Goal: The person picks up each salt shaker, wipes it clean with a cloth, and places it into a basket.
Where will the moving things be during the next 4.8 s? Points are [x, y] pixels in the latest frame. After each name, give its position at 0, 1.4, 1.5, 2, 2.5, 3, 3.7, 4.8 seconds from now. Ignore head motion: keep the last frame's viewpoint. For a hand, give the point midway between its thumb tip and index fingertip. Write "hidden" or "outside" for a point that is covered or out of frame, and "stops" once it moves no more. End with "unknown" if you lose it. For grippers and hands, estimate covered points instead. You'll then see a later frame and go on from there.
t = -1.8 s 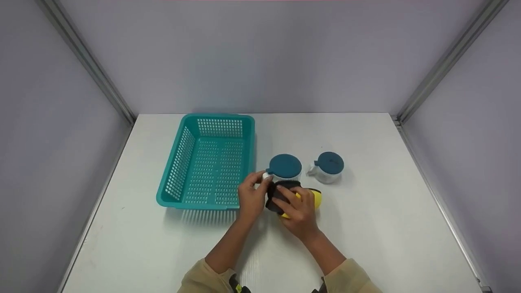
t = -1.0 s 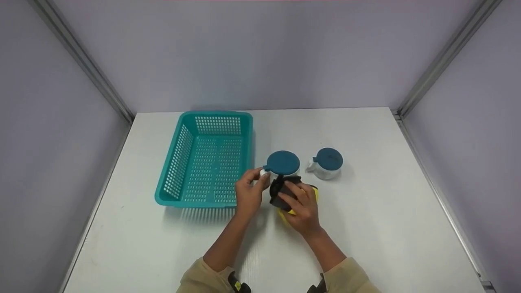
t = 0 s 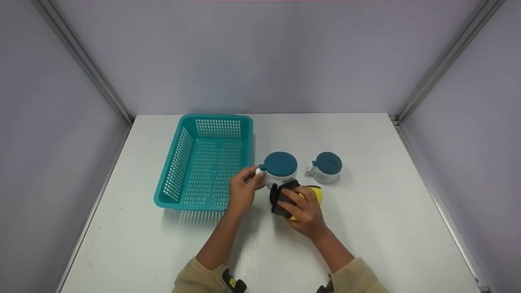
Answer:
yellow and dark gray cloth: [294, 199] [295, 198] [295, 197] [299, 197] [307, 196] [308, 195] [307, 195] [310, 190]
right hand: [278, 205] [280, 206] [280, 205] [283, 201] [284, 199] [282, 198] [290, 203] [285, 199]

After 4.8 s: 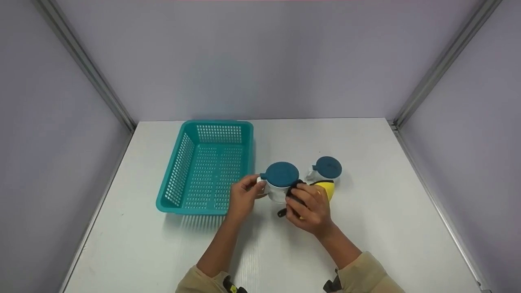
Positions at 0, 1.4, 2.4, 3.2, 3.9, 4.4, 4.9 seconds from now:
large clear shaker with teal lid and white handle: [280, 181] [282, 184] [282, 188] [284, 191] [282, 187] [280, 189] [282, 193]
right hand: [286, 202] [295, 196] [289, 215] stops

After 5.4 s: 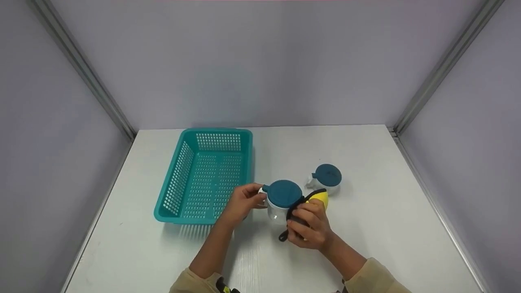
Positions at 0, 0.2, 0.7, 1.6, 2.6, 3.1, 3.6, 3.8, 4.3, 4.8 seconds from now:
yellow and dark gray cloth: [307, 208] [309, 206] [308, 210] [308, 193] [307, 196] [310, 196] [307, 196] [305, 196] [306, 195] [309, 193]
left hand: [267, 192] [267, 189] [267, 189] [273, 195] [277, 201] [277, 199] [276, 201] [274, 199] [275, 197] [275, 195]
right hand: [288, 224] [291, 217] [294, 215] [291, 187] [279, 199] [284, 198] [279, 197] [276, 198] [281, 197] [291, 196]

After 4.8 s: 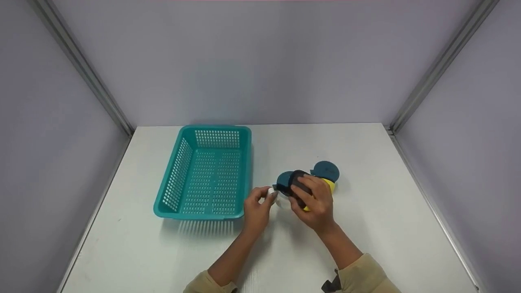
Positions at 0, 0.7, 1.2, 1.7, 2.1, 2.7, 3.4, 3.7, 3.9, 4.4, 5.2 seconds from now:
right hand: [290, 191] [299, 186] [292, 187] [286, 189] [283, 189] [281, 186] [287, 181] [285, 182] [283, 182] [280, 185] [290, 178]

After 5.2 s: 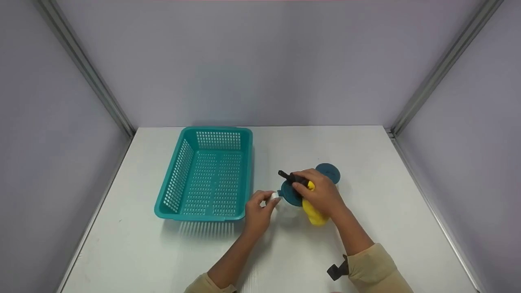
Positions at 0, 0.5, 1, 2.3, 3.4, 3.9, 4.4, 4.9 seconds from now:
large clear shaker with teal lid and white handle: [291, 197] [292, 198] [291, 197] [286, 193] [289, 184] stops
yellow and dark gray cloth: [312, 198] [315, 200] [317, 201] [313, 200] [303, 203] [302, 203] [300, 205] [297, 207]
right hand: [291, 180] [297, 183] [303, 186] [293, 202] [277, 210] [276, 209] [275, 210] [273, 213]

